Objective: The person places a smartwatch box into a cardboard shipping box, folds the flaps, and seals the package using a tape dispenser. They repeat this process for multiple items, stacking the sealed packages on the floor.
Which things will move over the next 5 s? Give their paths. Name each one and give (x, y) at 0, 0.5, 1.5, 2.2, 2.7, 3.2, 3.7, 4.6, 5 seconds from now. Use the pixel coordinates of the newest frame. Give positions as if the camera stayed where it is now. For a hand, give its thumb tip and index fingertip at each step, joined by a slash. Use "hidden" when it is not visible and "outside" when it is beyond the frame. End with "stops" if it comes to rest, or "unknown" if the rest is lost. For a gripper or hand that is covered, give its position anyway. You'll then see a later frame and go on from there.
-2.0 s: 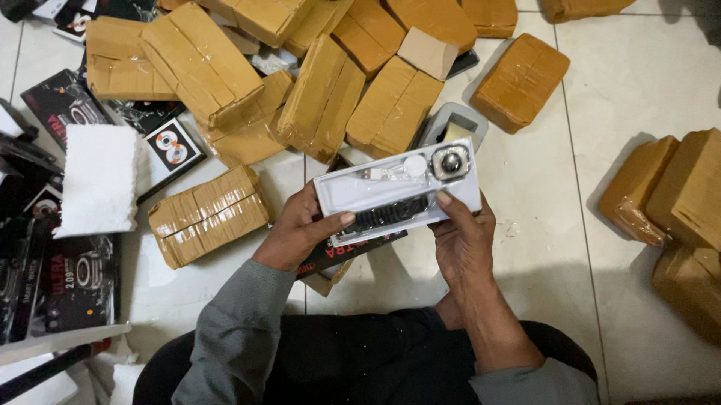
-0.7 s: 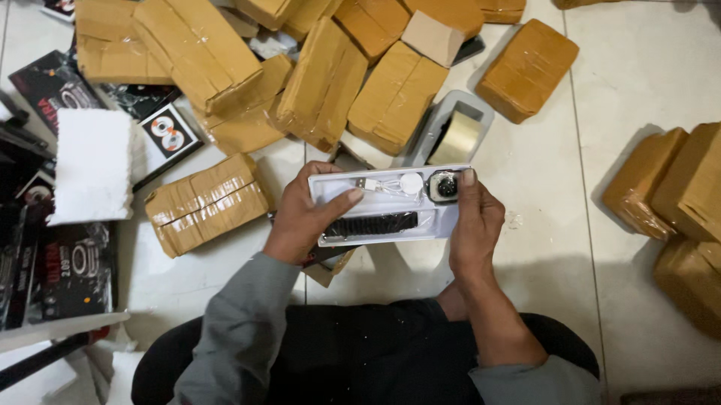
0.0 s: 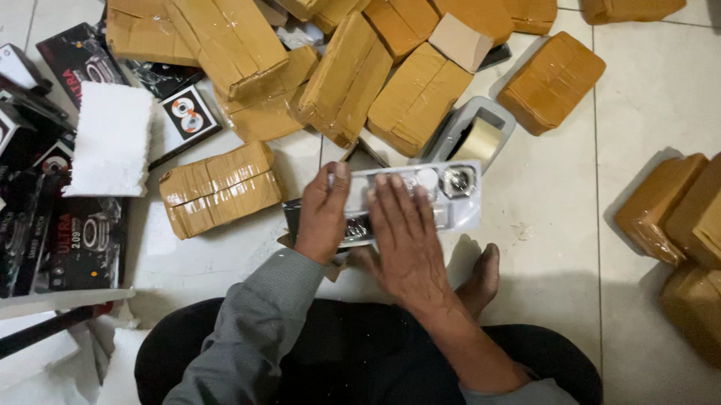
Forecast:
white tray with smartwatch and strap: (406, 201) (408, 183) (469, 181) (424, 265) (425, 165) (450, 162) (409, 229) (486, 148) (496, 145)
black ULTRA smartwatch box lid: (292, 219) (292, 219) (292, 219) (292, 219) (292, 219) (292, 219) (292, 219) (374, 216) (367, 210)
left hand: (342, 167)/(356, 183) (347, 174)/(370, 164) (402, 227)/(396, 180) (380, 196)/(387, 186) (349, 163)/(374, 153) (401, 228)/(411, 200) (379, 194)/(382, 194) (373, 259)/(362, 159) (361, 252)/(352, 172)
right hand: (354, 251)/(375, 189) (449, 201)/(440, 193) (489, 192)/(485, 185) (442, 196)/(415, 205) (475, 188)/(468, 171) (492, 191)/(483, 164) (456, 193)/(445, 192) (519, 179)/(511, 164) (525, 179)/(520, 160)

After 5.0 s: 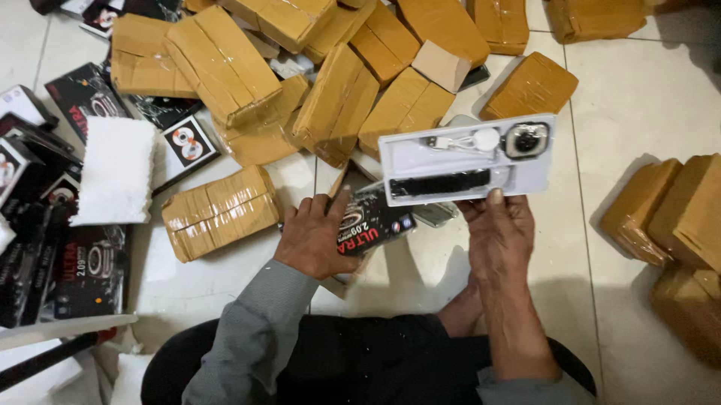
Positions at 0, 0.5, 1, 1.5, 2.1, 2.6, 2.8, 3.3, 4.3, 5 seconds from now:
white tray with smartwatch and strap: (466, 160) (420, 210) (386, 230) (405, 231) hidden hidden hidden hidden hidden hidden
black ULTRA smartwatch box lid: (356, 226) (327, 188) (358, 209) (394, 217) (431, 216) (483, 199) (407, 255) (381, 253) (356, 214) (357, 254)
brown cardboard shipping box: (350, 225) (350, 225) (350, 225) (350, 225) (350, 225) (349, 233) (363, 233) (369, 237) (346, 225) (353, 271)
left hand: (352, 267)/(341, 191) (325, 197)/(341, 200) (362, 224)/(352, 188) (405, 276)/(365, 189) (399, 247)/(383, 219) (350, 225)/(313, 206) (339, 227)/(330, 230) (331, 234)/(328, 236) (361, 248)/(365, 218) (369, 279)/(329, 224)
right hand: (495, 189)/(490, 171) (466, 201)/(449, 190) (420, 216)/(411, 210) (414, 211)/(399, 205) (460, 206)/(460, 184) (510, 191)/(487, 189) (428, 224)/(424, 230) (392, 230)/(395, 230) (389, 271)/(387, 242) (395, 273)/(398, 272)

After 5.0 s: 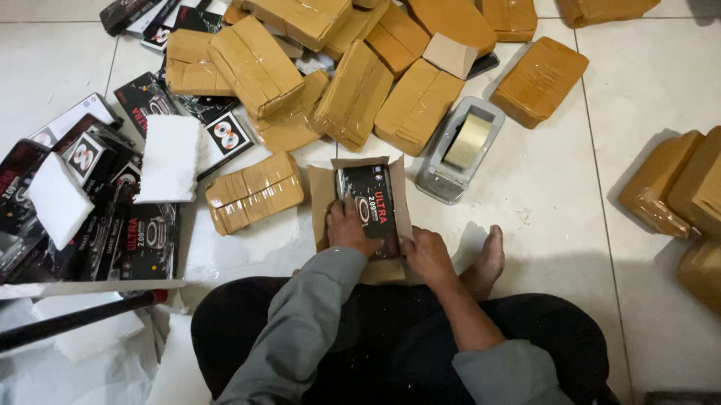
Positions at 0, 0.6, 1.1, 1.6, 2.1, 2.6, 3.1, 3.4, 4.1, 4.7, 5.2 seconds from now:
black ULTRA smartwatch box lid: (367, 210) (374, 206) (369, 213) (383, 224) (383, 223) (383, 226) (378, 233) stops
brown cardboard shipping box: (362, 218) (377, 213) (373, 227) (384, 234) (380, 231) (378, 229) (382, 228) (377, 236) (381, 227) (380, 239) (374, 237)
left hand: (383, 247)/(347, 198) (373, 248)/(372, 208) (381, 242)/(377, 214) (382, 251)/(378, 248) (361, 215)/(355, 205) (360, 215)/(348, 197) (348, 221)/(333, 180) (360, 192)/(372, 167) (382, 236)/(370, 200) (362, 276)/(367, 218) (377, 244)/(360, 201)
right hand: (407, 242)/(410, 243) (407, 240)/(415, 243) (385, 271)/(390, 274) (406, 273)/(421, 249) (414, 223)/(403, 212) (415, 217)/(421, 201) (417, 233)/(424, 194) (393, 312)/(402, 236) (401, 254)/(410, 255) (391, 269)/(406, 227) (385, 266)/(399, 223)

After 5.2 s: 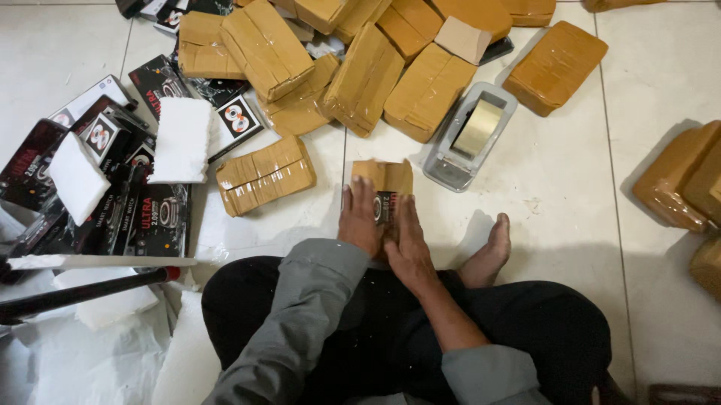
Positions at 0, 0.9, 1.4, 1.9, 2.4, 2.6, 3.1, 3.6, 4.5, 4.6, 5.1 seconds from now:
brown cardboard shipping box: (380, 207) (386, 207) (386, 204) (396, 207) (398, 207) (395, 199) (393, 197) (391, 199) (398, 198) (401, 198) (428, 190)
left hand: (384, 220)/(368, 176) (391, 225)/(380, 173) (415, 203)/(401, 158) (431, 218)/(396, 164) (429, 216)/(401, 167) (425, 211)/(403, 164) (425, 209)/(430, 166) (430, 210)/(437, 167) (440, 205)/(443, 165) (447, 207)/(447, 167) (468, 188)/(474, 154)
right hand: (391, 241)/(406, 198) (394, 236)/(398, 195) (399, 241)/(421, 210) (409, 247)/(415, 238) (412, 245)/(419, 239) (448, 213)/(455, 210) (497, 148)/(499, 145) (462, 144)/(461, 153) (449, 198)/(479, 199) (454, 195)/(459, 201) (463, 198)/(456, 206)

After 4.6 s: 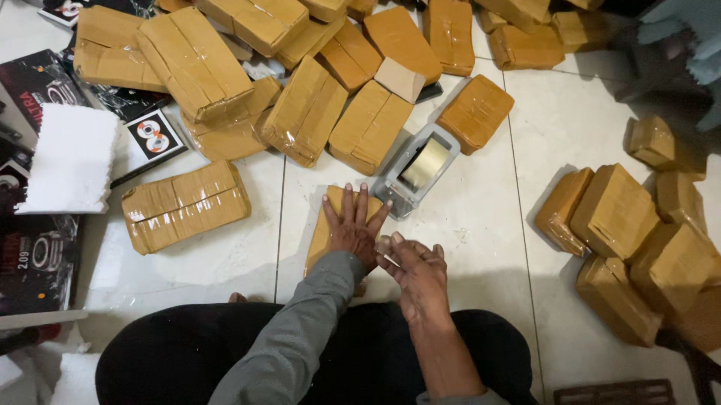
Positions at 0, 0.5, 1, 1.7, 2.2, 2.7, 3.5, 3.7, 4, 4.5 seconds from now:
brown cardboard shipping box: (341, 236) (366, 225) (363, 240) (373, 252) (368, 257) (367, 232) (399, 272) (401, 256) (407, 247) (405, 250)
left hand: (387, 245)/(386, 205) (404, 224)/(408, 191) (389, 236)/(329, 205) (389, 241)/(351, 239) (383, 244)/(347, 221) (373, 245)/(334, 215) (401, 242)/(400, 251) (416, 249)/(405, 242) (406, 278)/(399, 230) (404, 224)/(411, 233)
right hand: (399, 239)/(402, 244) (406, 242)/(399, 248) (406, 248)/(419, 242) (412, 251)/(411, 245) (423, 250)/(423, 240) (427, 250)/(422, 240) (431, 247)/(444, 232) (430, 248)/(450, 230) (427, 268)/(457, 246) (421, 277)/(456, 261)

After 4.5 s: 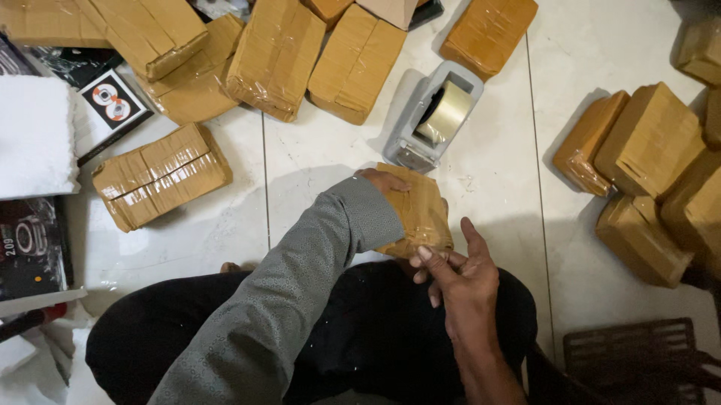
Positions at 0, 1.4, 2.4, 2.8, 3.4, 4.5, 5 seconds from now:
brown cardboard shipping box: (410, 211) (426, 213) (416, 214) (412, 219) (413, 223) (409, 230) (406, 232)
left hand: (407, 183)/(416, 191) (415, 174)/(429, 186) (419, 171)/(443, 182) (417, 203)/(419, 184) (415, 197)/(410, 207) (417, 176)/(393, 185) (400, 172)/(361, 164)
right hand: (425, 249)/(467, 225) (431, 255)/(480, 233) (405, 261)/(471, 227) (407, 257)/(445, 221) (441, 204)/(435, 210) (433, 228)/(448, 205) (426, 240)/(462, 200)

